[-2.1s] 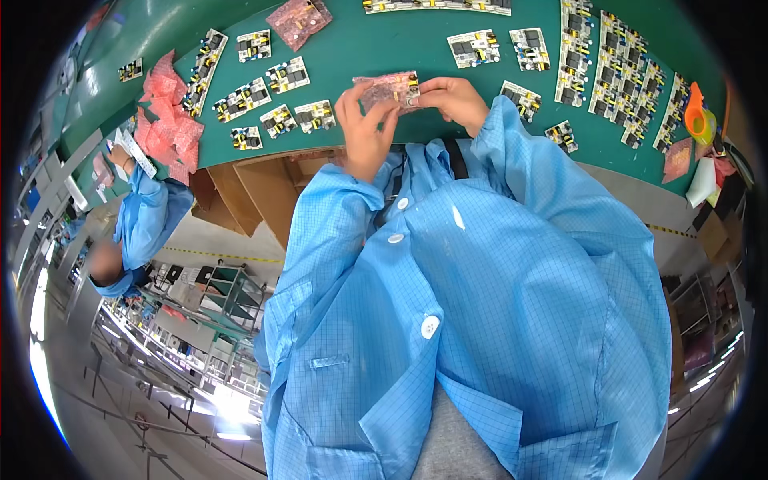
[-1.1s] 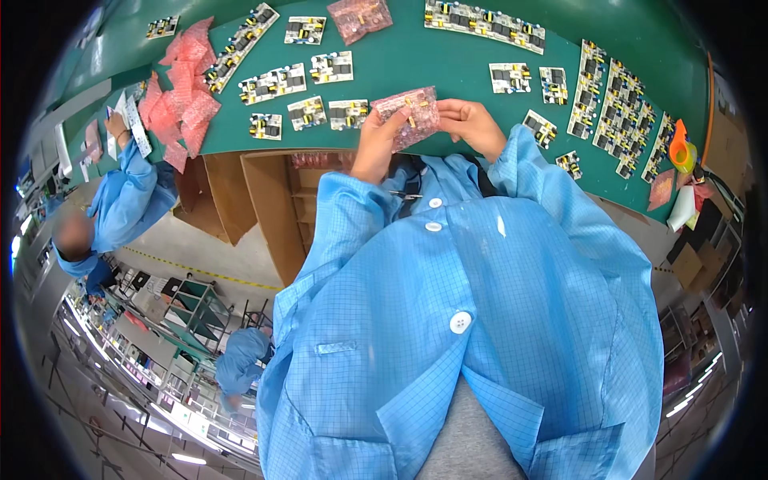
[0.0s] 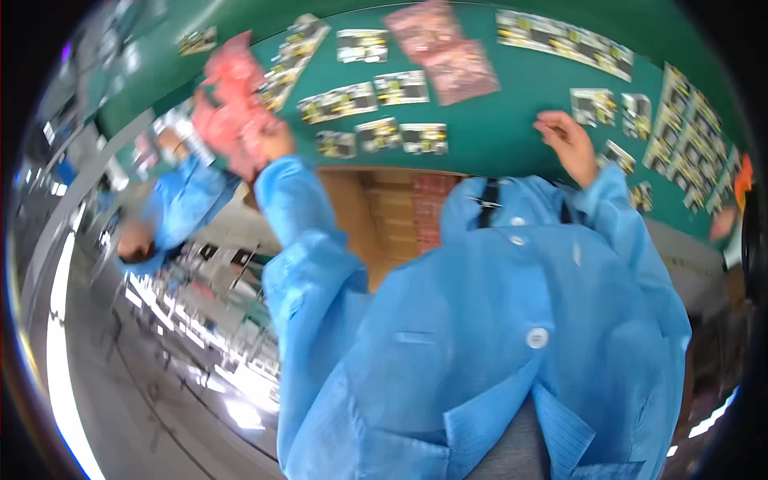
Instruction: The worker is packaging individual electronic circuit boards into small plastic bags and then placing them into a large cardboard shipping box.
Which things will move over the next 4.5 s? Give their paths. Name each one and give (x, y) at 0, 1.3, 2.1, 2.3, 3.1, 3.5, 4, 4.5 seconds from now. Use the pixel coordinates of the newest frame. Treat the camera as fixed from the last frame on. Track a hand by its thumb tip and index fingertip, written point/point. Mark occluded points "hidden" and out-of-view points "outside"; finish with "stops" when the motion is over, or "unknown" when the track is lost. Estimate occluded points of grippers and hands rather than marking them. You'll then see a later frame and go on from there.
small circuit board: (593, 107) (557, 120) (548, 137) (550, 132) (532, 138) (534, 134) (529, 137) (524, 133)
left hand: (269, 122)/(263, 120) (491, 152)/(496, 139) (498, 138)/(490, 123) (500, 145)/(500, 134) (501, 138)/(501, 135) (503, 140)/(504, 136) (506, 140)/(506, 136) (512, 145)/(512, 139)
right hand: (543, 129)/(539, 117) (551, 132)/(576, 107) (556, 152)/(558, 135) (559, 149)/(563, 130) (543, 151)/(546, 127) (544, 149)/(547, 126) (540, 152)/(542, 128) (532, 151)/(535, 129)

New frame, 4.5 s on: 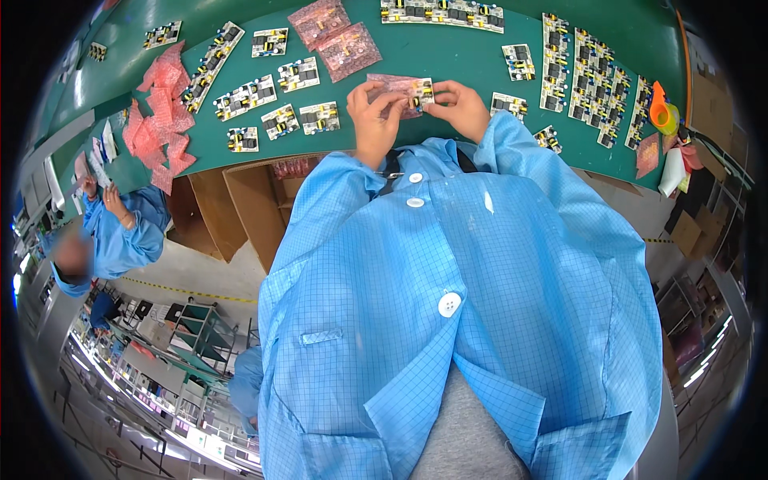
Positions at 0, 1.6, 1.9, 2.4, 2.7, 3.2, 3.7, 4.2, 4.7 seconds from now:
pink bubble bag: (394, 95) (391, 108) (394, 105) (400, 116) (402, 121) (400, 125) (392, 102) (368, 90) (369, 81)
small circuit board: (414, 95) (397, 106) (397, 104) (403, 114) (406, 119) (404, 124) (395, 102) (371, 89) (371, 81)
left hand: (403, 104)/(402, 99) (383, 91)/(393, 85) (366, 85)/(388, 80) (361, 97)/(398, 88) (370, 103)/(398, 92) (395, 105)/(409, 99) (347, 90)/(378, 84) (359, 89)/(352, 82) (191, 111)/(189, 108)
right hand: (425, 112)/(428, 95) (422, 113)/(421, 106) (426, 105)/(422, 102) (427, 102)/(422, 99) (428, 108)/(418, 103) (424, 113)/(414, 110) (415, 91)/(409, 89) (390, 82)/(387, 83) (490, 71)/(484, 57)

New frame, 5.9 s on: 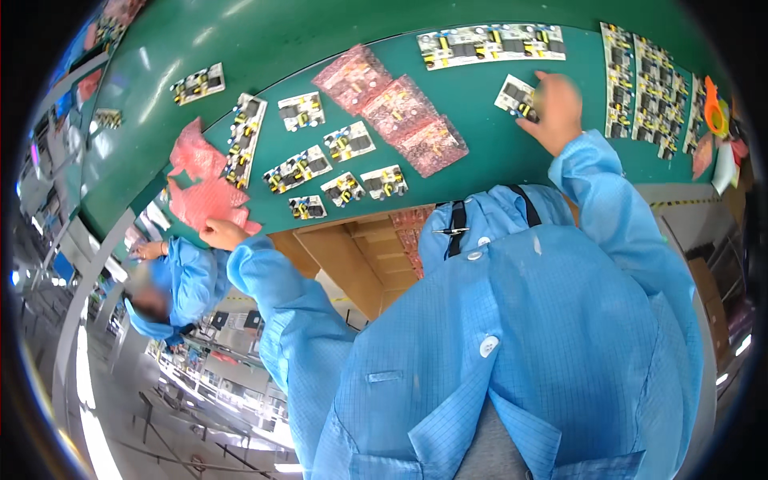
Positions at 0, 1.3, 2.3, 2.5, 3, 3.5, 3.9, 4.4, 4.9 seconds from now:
pink bubble bag: hidden (498, 102) (502, 110) (473, 113) (488, 100) (481, 97) (487, 99) (510, 110) (514, 121)
small circuit board: (518, 98) (553, 98) (560, 94) (533, 96) (573, 91) (549, 98) (542, 102) (540, 114) (542, 122)
pink bubble bag: hidden (535, 102) (551, 140) (551, 140) (575, 116) (580, 85) stops
left hand: (208, 219)/(210, 221) (513, 139)/(517, 115) (486, 118)/(478, 116) (456, 115)/(448, 114) (515, 123)/(510, 114) (505, 108)/(499, 102) (506, 114)/(505, 110) (519, 126)/(519, 121) (520, 141)/(525, 135)
right hand: (528, 114)/(540, 71) (557, 113)/(562, 94) (566, 112)/(563, 105) (542, 109)/(538, 99) (577, 105)/(583, 86) (559, 117)/(560, 91) (559, 117)/(558, 94) (554, 125)/(551, 105) (559, 123)/(557, 114)

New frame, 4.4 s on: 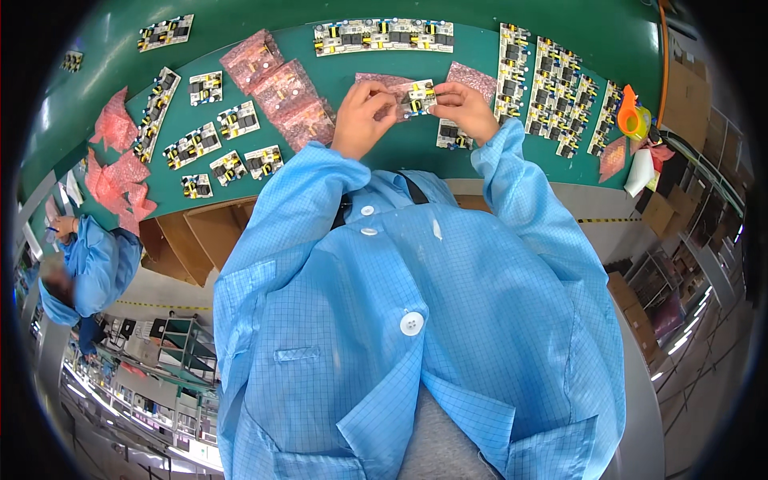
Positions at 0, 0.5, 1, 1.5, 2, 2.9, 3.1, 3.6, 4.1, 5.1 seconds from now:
pink bubble bag: (384, 94) (383, 100) (383, 114) (360, 133) (346, 134) (339, 157) (338, 161) (332, 151) (325, 124) (254, 60)
small circuit board: (415, 98) (415, 106) (393, 125) (364, 148) (346, 146) (338, 174) (336, 180) (331, 165) (327, 132) (274, 81)
left hand: (393, 109)/(391, 103) (389, 120)/(392, 113) (385, 126)/(386, 122) (367, 142)/(369, 136) (306, 130)/(320, 115) (351, 156)/(352, 133) (350, 163)/(355, 141) (305, 148)/(326, 125) (327, 132)/(325, 108) (288, 74)/(268, 54)
right hand: (431, 111)/(432, 95) (434, 109)/(436, 103) (414, 133)/(416, 112) (387, 144)/(388, 123) (380, 142)/(376, 123) (372, 168)/(360, 148) (370, 174)/(360, 152) (363, 166)/(355, 141) (358, 134)/(352, 112) (462, 138)/(484, 120)

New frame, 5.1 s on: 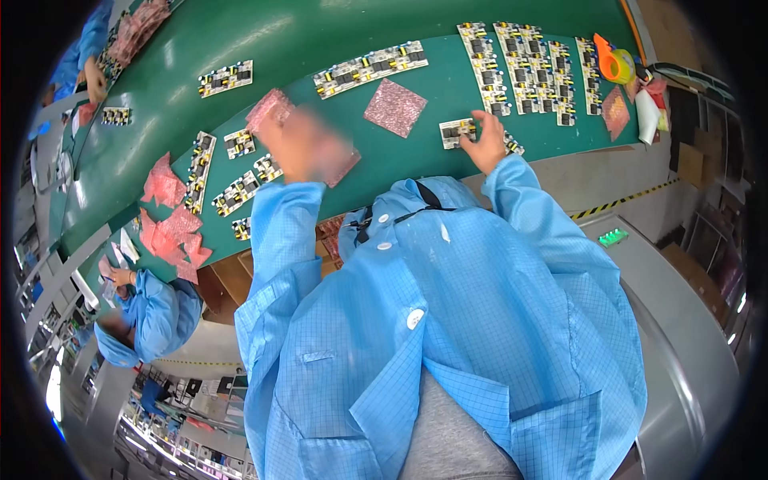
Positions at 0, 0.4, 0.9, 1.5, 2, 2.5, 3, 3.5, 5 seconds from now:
small circuit board: (291, 126) (274, 118) stops
pink bubble bag: (395, 107) (396, 121) (386, 132) (382, 125) (378, 120) (379, 119) (377, 118) (376, 117) (382, 126)
small circuit board: (457, 133) (454, 137) (452, 142) (445, 136) (434, 127) (423, 105) (445, 103) (418, 109) (419, 121)
left hand: (301, 120)/(280, 107) (406, 156)/(405, 133) (403, 148)/(398, 130) (398, 146)/(396, 140) (393, 130)/(386, 119) (393, 126)/(388, 115) (389, 137)/(387, 126) (395, 124)/(391, 121) (394, 129)/(391, 126)
right hand: (464, 136)/(476, 113) (461, 158)/(472, 122) (459, 161)/(468, 131) (455, 149)/(458, 127) (450, 138)/(452, 122) (435, 118)/(441, 102) (458, 117)/(463, 103) (434, 119)/(439, 103) (436, 126)/(437, 109)

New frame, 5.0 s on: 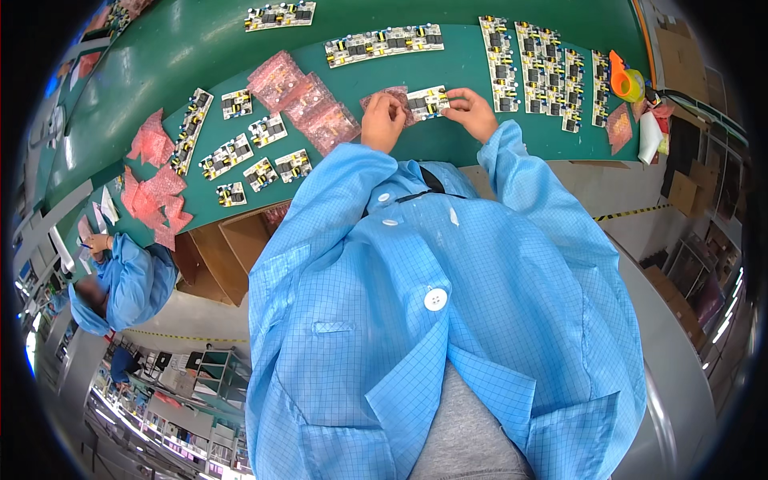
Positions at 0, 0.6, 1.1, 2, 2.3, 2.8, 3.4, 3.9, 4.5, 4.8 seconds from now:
pink bubble bag: (388, 104) (390, 106) (393, 105) (384, 114) (381, 118) (373, 115) (363, 125) (357, 136) (345, 135) (341, 163)
small circuit board: (428, 103) (429, 104) (424, 104) (410, 112) (400, 117) (390, 115) (375, 125) (371, 133) (355, 132) (347, 158)
left hand: (400, 109)/(397, 106) (402, 112)/(400, 108) (404, 115)/(402, 110) (394, 129)/(393, 123) (393, 133)/(392, 127) (387, 132)/(384, 126) (372, 131)/(369, 125) (363, 134)/(359, 128) (303, 143)/(292, 128) (322, 154)/(346, 134)
right hand: (443, 112)/(446, 96) (443, 107)/(444, 93) (440, 111)/(442, 99) (429, 124)/(428, 107) (418, 129)/(417, 110) (408, 126)/(410, 109) (390, 133)/(391, 116) (388, 138)/(387, 124) (384, 136)/(377, 118) (374, 153)/(361, 135)

